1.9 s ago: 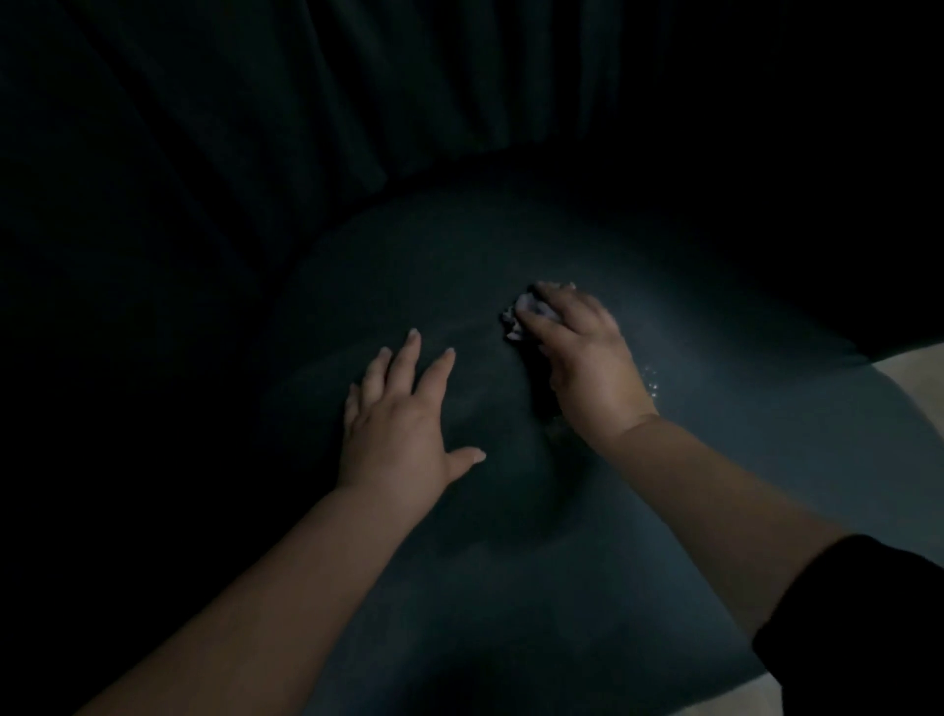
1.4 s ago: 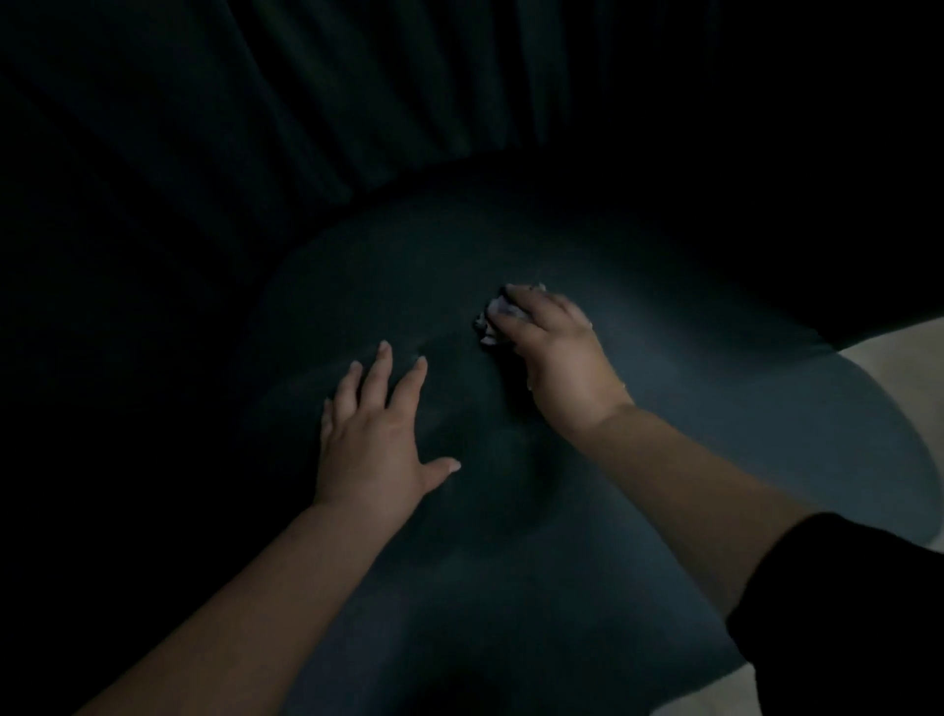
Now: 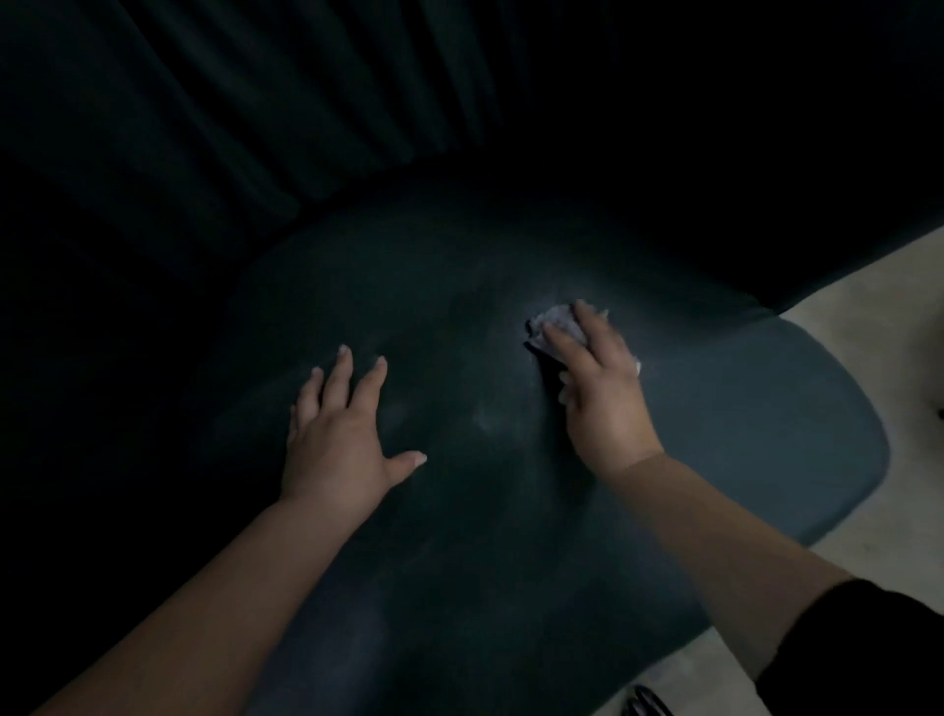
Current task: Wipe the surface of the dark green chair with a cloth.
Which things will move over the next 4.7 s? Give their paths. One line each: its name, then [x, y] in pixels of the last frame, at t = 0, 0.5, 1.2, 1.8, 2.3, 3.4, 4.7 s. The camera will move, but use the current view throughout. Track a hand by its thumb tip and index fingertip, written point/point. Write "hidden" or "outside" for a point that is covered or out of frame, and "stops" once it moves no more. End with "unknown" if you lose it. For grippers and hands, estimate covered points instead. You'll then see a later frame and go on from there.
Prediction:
small grey-purple cloth: [559, 329] [569, 350] [466, 431] [520, 459] [543, 475] [492, 301] [451, 226]
left hand: [425, 448]/[377, 349] [423, 449]/[375, 350] [438, 490]/[396, 393] [493, 519]/[468, 416] [497, 521]/[474, 419] [421, 424]/[374, 343] [382, 408]/[335, 334]
right hand: [581, 383]/[555, 327] [587, 407]/[572, 339] [470, 479]/[451, 432] [531, 501]/[507, 464] [555, 516]/[530, 484] [525, 341]/[497, 289] [462, 238]/[456, 226]

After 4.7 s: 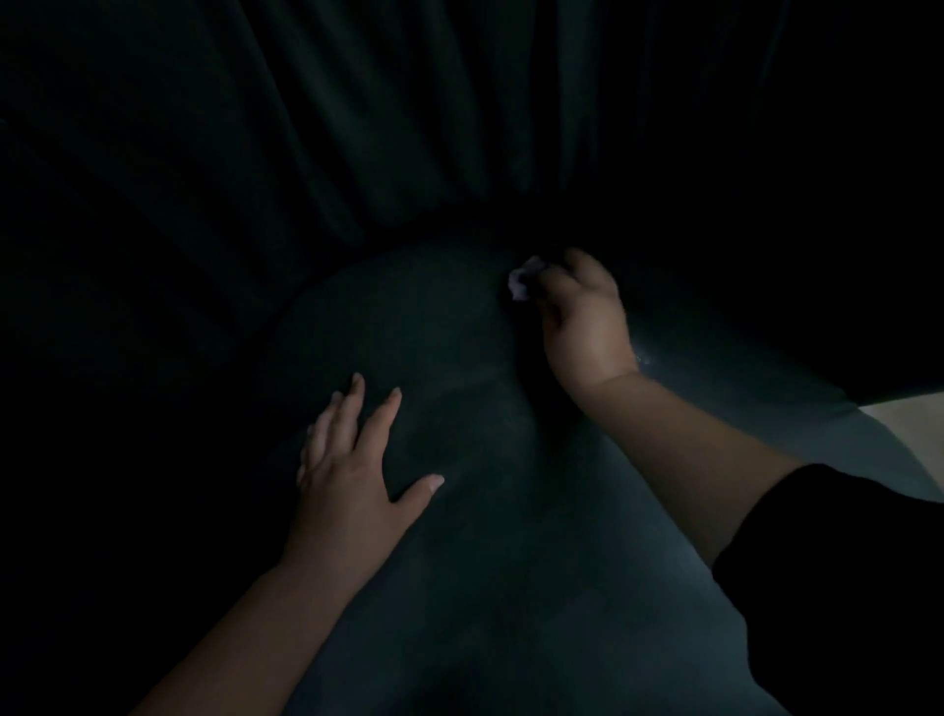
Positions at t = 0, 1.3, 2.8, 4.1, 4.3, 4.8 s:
small grey-purple cloth: [529, 281] [567, 289] [574, 263] [520, 237] [369, 299] [353, 368]
left hand: [441, 473]/[397, 384] [442, 472]/[396, 384] [443, 473]/[399, 383] [439, 474]/[392, 378] [435, 475]/[374, 375] [395, 503]/[304, 414]
right hand: [540, 295]/[533, 280] [571, 305]/[587, 259] [569, 278]/[577, 244] [554, 247]/[546, 229] [385, 309]/[365, 285] [361, 387]/[346, 357]

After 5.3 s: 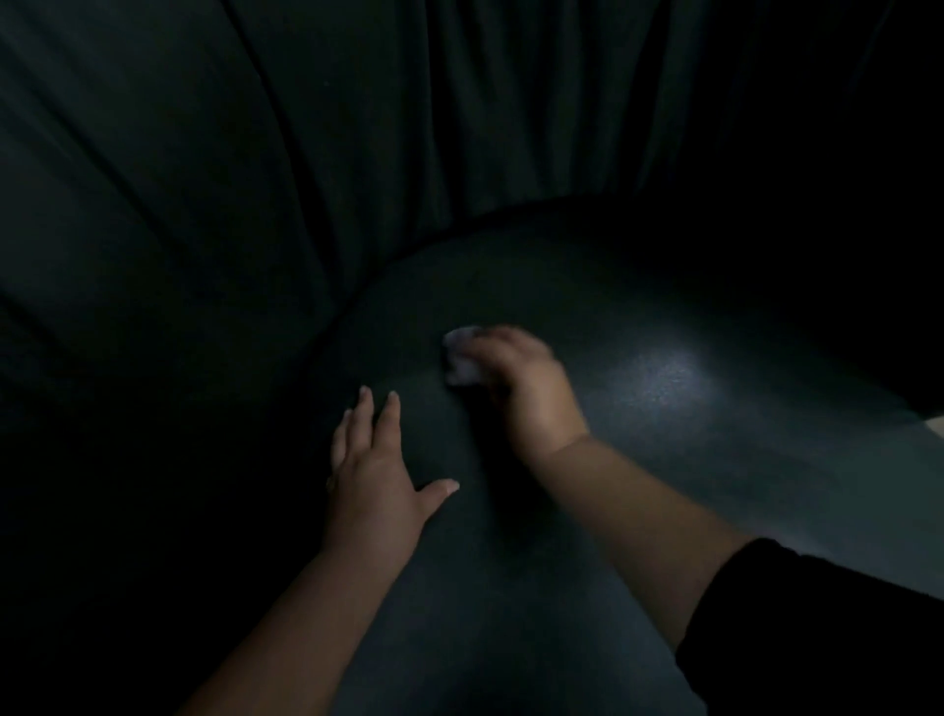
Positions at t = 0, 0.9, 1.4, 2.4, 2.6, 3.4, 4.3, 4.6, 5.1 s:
small grey-purple cloth: [466, 357] [533, 355] [463, 344] [420, 514] [541, 434] [459, 546] [648, 451] [703, 479] outside
left hand: [455, 473]/[388, 381] [428, 544]/[378, 432] [418, 557]/[366, 450] [377, 547]/[367, 466] [368, 546]/[367, 466] [428, 540]/[395, 460] [476, 544]/[434, 458] [464, 567]/[422, 454] outside/[370, 519]
right hand: [498, 375]/[465, 346] [544, 366]/[532, 338] [470, 356]/[457, 326] [435, 549]/[423, 519] [562, 454]/[547, 428] [475, 567]/[457, 536] [661, 477]/[652, 435] [705, 492]/[701, 444] outside

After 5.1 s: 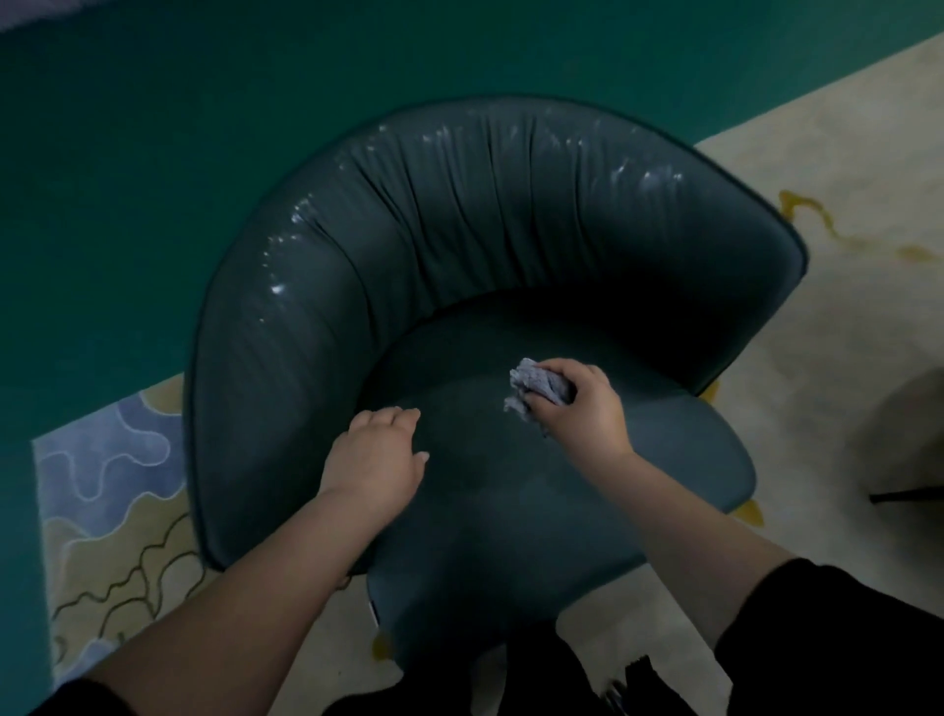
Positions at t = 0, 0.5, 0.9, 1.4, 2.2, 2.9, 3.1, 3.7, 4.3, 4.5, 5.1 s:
small grey-purple cloth: [535, 388] [450, 390] [378, 426] [341, 441] [256, 347] [300, 336] [272, 308] [297, 281] [318, 293] [286, 238] [309, 238]
left hand: [427, 441]/[414, 395] [336, 410]/[349, 377] [245, 395]/[265, 378] [211, 343]/[231, 325] [222, 290]/[240, 268] [239, 289]/[252, 260] [237, 289]/[252, 259] [247, 266]/[256, 243] [246, 255]/[254, 234] [253, 238]/[268, 213] [252, 237]/[278, 203]
right hand: [527, 394]/[535, 366] [451, 392]/[448, 365] [376, 424]/[384, 399] [338, 436]/[347, 411] [260, 343]/[266, 328] [293, 330]/[314, 327] [258, 306]/[287, 299] [272, 275]/[308, 277] [309, 280]/[332, 288] [259, 236]/[297, 229] [290, 236]/[315, 237]

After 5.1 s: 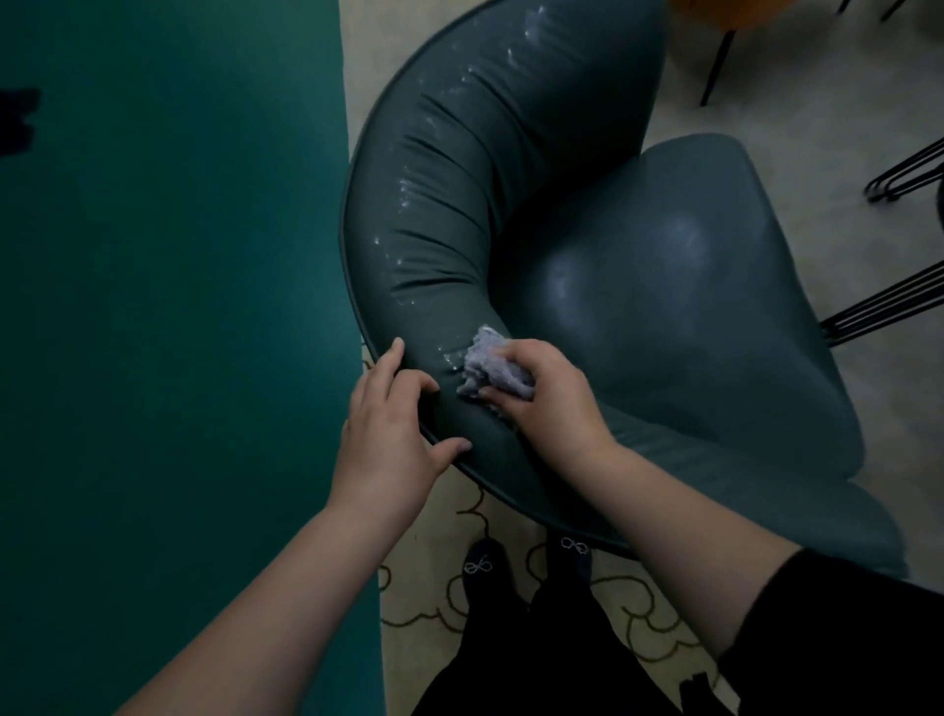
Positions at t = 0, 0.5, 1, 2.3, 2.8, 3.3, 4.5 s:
small grey-purple cloth: [493, 369] [486, 352] [484, 338] [530, 316] [441, 281] [427, 264] [411, 229]
left hand: [468, 442]/[436, 391] [465, 440]/[435, 392] [463, 431]/[432, 393] [453, 417]/[418, 385] [377, 322]/[358, 294] [368, 295]/[346, 267] [372, 294]/[342, 255]
right hand: [479, 393]/[491, 363] [471, 373]/[492, 352] [462, 362]/[490, 334] [508, 325]/[538, 304] [413, 297]/[442, 268] [402, 274]/[438, 253] [383, 241]/[421, 219]

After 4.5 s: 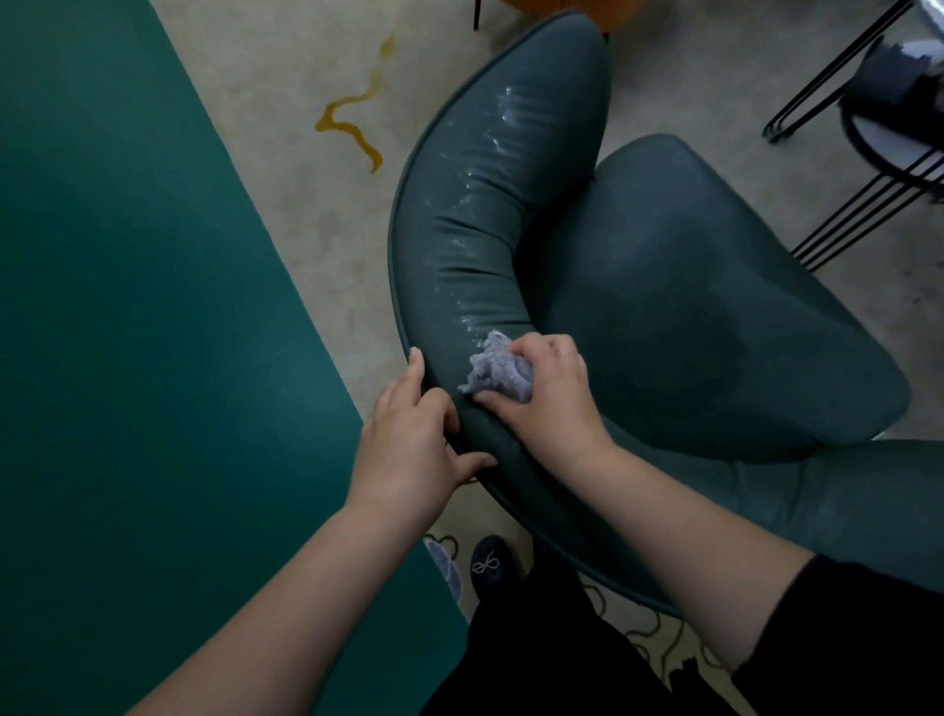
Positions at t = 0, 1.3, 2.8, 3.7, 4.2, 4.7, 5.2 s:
small grey-purple cloth: [499, 371] [483, 288] [471, 252] [452, 218] [436, 185] [436, 194] [471, 200]
left hand: [492, 459]/[451, 434] [431, 340]/[415, 291] [443, 326]/[421, 279] [449, 268]/[416, 216] [450, 280]/[418, 222] [451, 277]/[419, 219] [453, 263]/[420, 206]
right hand: [475, 394]/[504, 355] [477, 316]/[480, 276] [460, 263]/[478, 257] [429, 231]/[436, 217] [409, 204]/[417, 187] [426, 205]/[437, 158] [462, 205]/[468, 172]

